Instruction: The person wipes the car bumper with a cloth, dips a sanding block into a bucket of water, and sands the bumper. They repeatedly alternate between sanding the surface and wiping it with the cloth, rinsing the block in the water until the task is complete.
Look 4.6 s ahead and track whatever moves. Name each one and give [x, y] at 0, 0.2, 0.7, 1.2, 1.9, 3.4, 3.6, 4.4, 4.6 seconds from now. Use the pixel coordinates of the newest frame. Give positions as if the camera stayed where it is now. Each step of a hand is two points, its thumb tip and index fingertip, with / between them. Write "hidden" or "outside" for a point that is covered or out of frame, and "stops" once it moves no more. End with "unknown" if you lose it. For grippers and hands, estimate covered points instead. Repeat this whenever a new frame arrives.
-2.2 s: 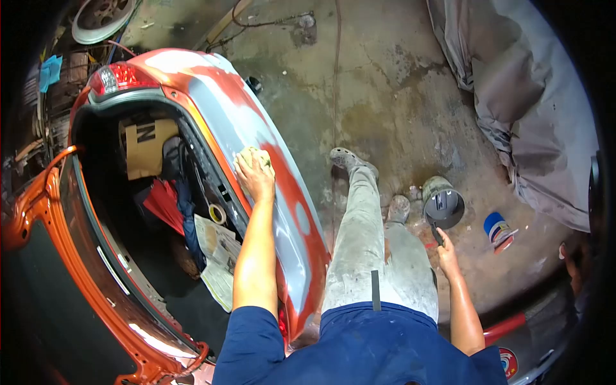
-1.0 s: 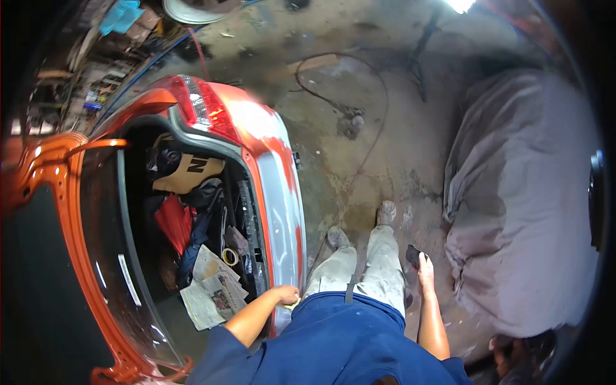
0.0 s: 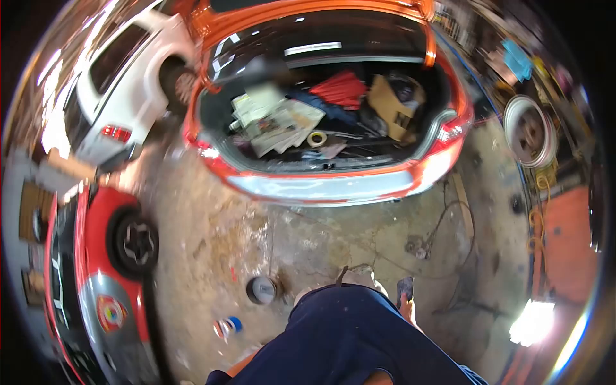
light green cloth: hidden hidden hidden hidden [308, 361] [290, 264] [296, 269] [309, 264] [315, 262]
dark rectangular sanding block: hidden hidden [265, 291] [265, 291] [265, 291] [265, 291] [267, 289] [324, 240] [339, 239]
dark sandpaper sheet: [405, 291] [400, 304] [394, 324] [388, 344] [393, 275] [267, 277] [271, 277] [334, 235] [351, 232]
round gray bucket: [263, 290] [263, 290] [263, 290] [263, 290] [263, 290] [261, 290] [263, 288] [322, 238] [340, 238]
left hand: [291, 335]/[286, 335] [293, 365]/[291, 366] outside outside [316, 350]/[314, 344] [297, 258]/[294, 254] [307, 266]/[304, 260] [325, 261]/[325, 254] [331, 261]/[332, 254]
right hand: [404, 291]/[398, 298] [397, 299]/[392, 307] [381, 320]/[377, 328] [393, 334]/[388, 343] [393, 283]/[391, 289] [268, 283]/[266, 273] [272, 280]/[270, 274] [337, 237]/[338, 228] [353, 231]/[352, 222]

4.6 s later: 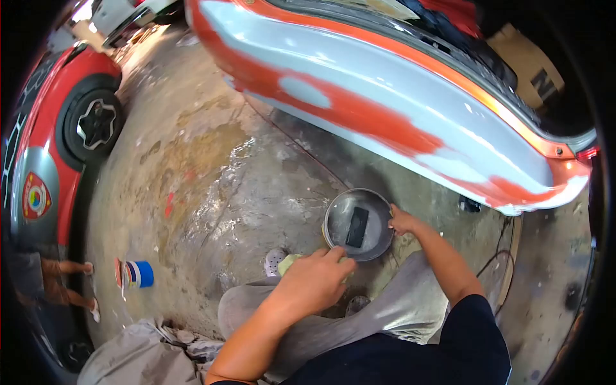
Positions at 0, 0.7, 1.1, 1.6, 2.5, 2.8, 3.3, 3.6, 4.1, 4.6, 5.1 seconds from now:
light green cloth: [296, 265] [335, 264] [330, 261] [308, 258] [333, 260] [304, 245] [329, 266] [321, 263] [316, 253] [322, 254] [323, 257]
dark rectangular sanding block: [357, 227] [363, 242] [363, 242] [363, 242] [363, 242] [363, 242] hidden hidden hidden [359, 227] [365, 238]
dark sandpaper sheet: [382, 223] [388, 211] [362, 216] [355, 229] [374, 212] [355, 229] [352, 246] [346, 236] [333, 219] stops
round gray bucket: [359, 225] [375, 234] stops
left hand: [339, 282]/[351, 267] [354, 276]/[363, 265] [352, 280]/[362, 268] [329, 270]/[338, 259] [344, 247]/[342, 241] [345, 242]/[341, 228] [350, 243]/[337, 247] [338, 238]/[325, 241] [329, 219]/[312, 232] [328, 220]/[320, 233] [332, 227]/[334, 231]
right hand: [388, 224]/[389, 207] [393, 219]/[394, 210] [366, 226]/[368, 224] [367, 242]/[363, 232] [377, 217]/[371, 215] [362, 234]/[355, 222] [345, 246]/[342, 235] [353, 235]/[358, 219] [369, 225]/[370, 214] [356, 213]/[353, 207] [357, 208]/[346, 214]

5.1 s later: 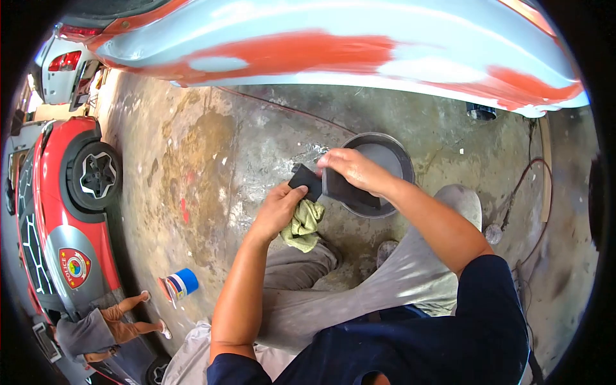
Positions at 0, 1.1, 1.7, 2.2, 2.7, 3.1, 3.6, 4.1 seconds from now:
light green cloth: [304, 225] [303, 224] [298, 223] [302, 227] [311, 216] [352, 252] [296, 312] [244, 263]
dark rectangular sanding block: [350, 189] [329, 190] [341, 187] [329, 190] [341, 186] [414, 161] [442, 179] [473, 190]
dark sandpaper sheet: [305, 182] [305, 170] [302, 181] [311, 174] [320, 162] [396, 151] [432, 161] [477, 173]
round gray bucket: [375, 175] [375, 175] [375, 175] [375, 175] [375, 175] [374, 175] [401, 163] [453, 156]
left hand: [304, 189]/[310, 192] [306, 179]/[311, 181] [296, 182]/[299, 193] [303, 186]/[307, 195] [315, 177]/[314, 173] [373, 209]/[374, 205] [276, 268]/[280, 253] [245, 263]/[237, 246]
right hand: [324, 159]/[318, 168] [317, 172]/[323, 171] [329, 145]/[324, 161] [313, 180]/[316, 162] [316, 175]/[325, 158] [394, 162]/[394, 149] [427, 168]/[430, 165] [473, 171]/[473, 170]

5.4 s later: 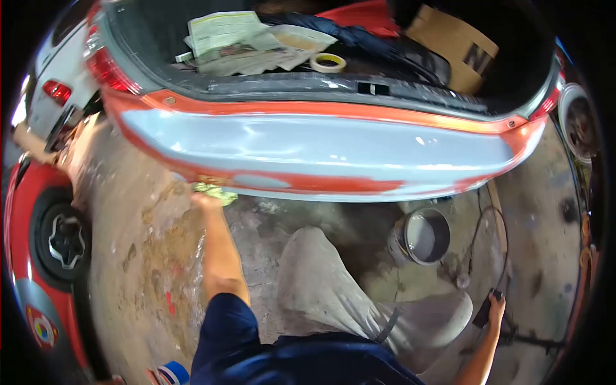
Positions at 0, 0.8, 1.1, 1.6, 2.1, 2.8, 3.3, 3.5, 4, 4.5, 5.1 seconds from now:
light green cloth: [216, 193] [492, 191] [551, 164] [529, 158] [531, 161] stops
dark rectangular sanding block: [486, 309] [445, 294] [462, 247] [485, 193] stops
dark sandpaper sheet: [494, 296] [454, 285] [473, 245] [495, 190] stops
left hand: [188, 186]/[198, 173] [502, 168]/[502, 152] [567, 170]/[565, 156] [523, 178]/[526, 174] stops
right hand: [491, 295]/[494, 290] [453, 282]/[459, 284] [474, 240]/[472, 239] [498, 189]/[492, 187] [496, 186]/[492, 189] [499, 188]/[495, 189] [491, 188]/[488, 191] [494, 187]/[489, 188] [497, 186]/[493, 188] stops

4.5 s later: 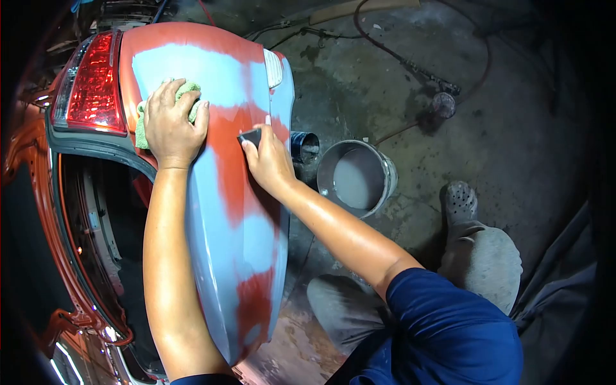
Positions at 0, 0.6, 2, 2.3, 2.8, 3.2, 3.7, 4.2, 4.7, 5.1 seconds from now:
light green cloth: [166, 115] [166, 114] [165, 115] [165, 115] [158, 120] [238, 141] [232, 124] [146, 62] [142, 69] [141, 70]
dark rectangular sanding block: [256, 154] [252, 150] [255, 151] [254, 151] [275, 127] [348, 125] [346, 96] [344, 99] [282, 139] [275, 130]
dark sandpaper sheet: [250, 138] [246, 134] [250, 134] [249, 137] [271, 100] [355, 106] [353, 78] [344, 91] [279, 119] [273, 108]
left hand: [202, 103]/[196, 94] [200, 101]/[195, 92] [202, 102]/[195, 93] [202, 102]/[195, 93] [202, 100]/[201, 75] [273, 142]/[278, 132] [257, 150]/[268, 138] [164, 68]/[163, 49] [164, 57]/[160, 45] [168, 56]/[161, 46]
right hand: [247, 141]/[258, 129] [243, 136]/[255, 123] [248, 140]/[259, 131] [248, 141]/[259, 130] [264, 101]/[280, 96] [351, 102]/[353, 104] [352, 72]/[352, 76] [337, 94]/[348, 92] [276, 121]/[286, 120] [269, 109]/[280, 108]

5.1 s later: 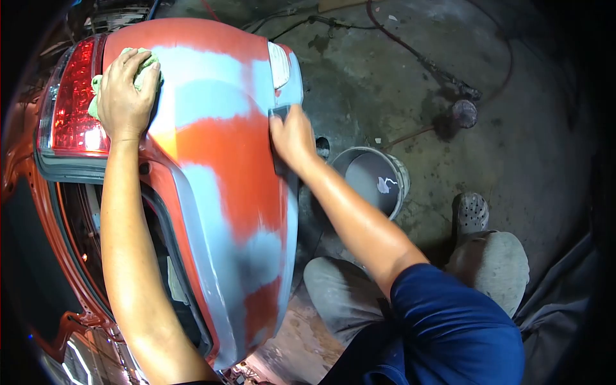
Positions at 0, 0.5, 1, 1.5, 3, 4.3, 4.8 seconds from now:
light green cloth: [123, 85] [123, 85] [123, 85] [123, 85] [122, 86] [348, 219] [350, 203]
dark rectangular sanding block: [281, 141] [280, 155] [284, 128] [292, 137] [341, 168] hidden [377, 203]
dark sandpaper sheet: [279, 115] [279, 134] [279, 105] [286, 116] [335, 162] [345, 165] [343, 169]
left hand: [153, 65]/[145, 53] [152, 66]/[144, 53] [152, 65]/[145, 53] [152, 65]/[145, 53] [150, 63]/[144, 52] [336, 188]/[339, 188] [344, 174]/[340, 177]
right hand: [275, 116]/[287, 114] [275, 139]/[287, 134] [275, 110]/[289, 105] [283, 119]/[291, 116] [336, 174]/[338, 161] [352, 156]/[349, 158] [345, 167]/[343, 166]

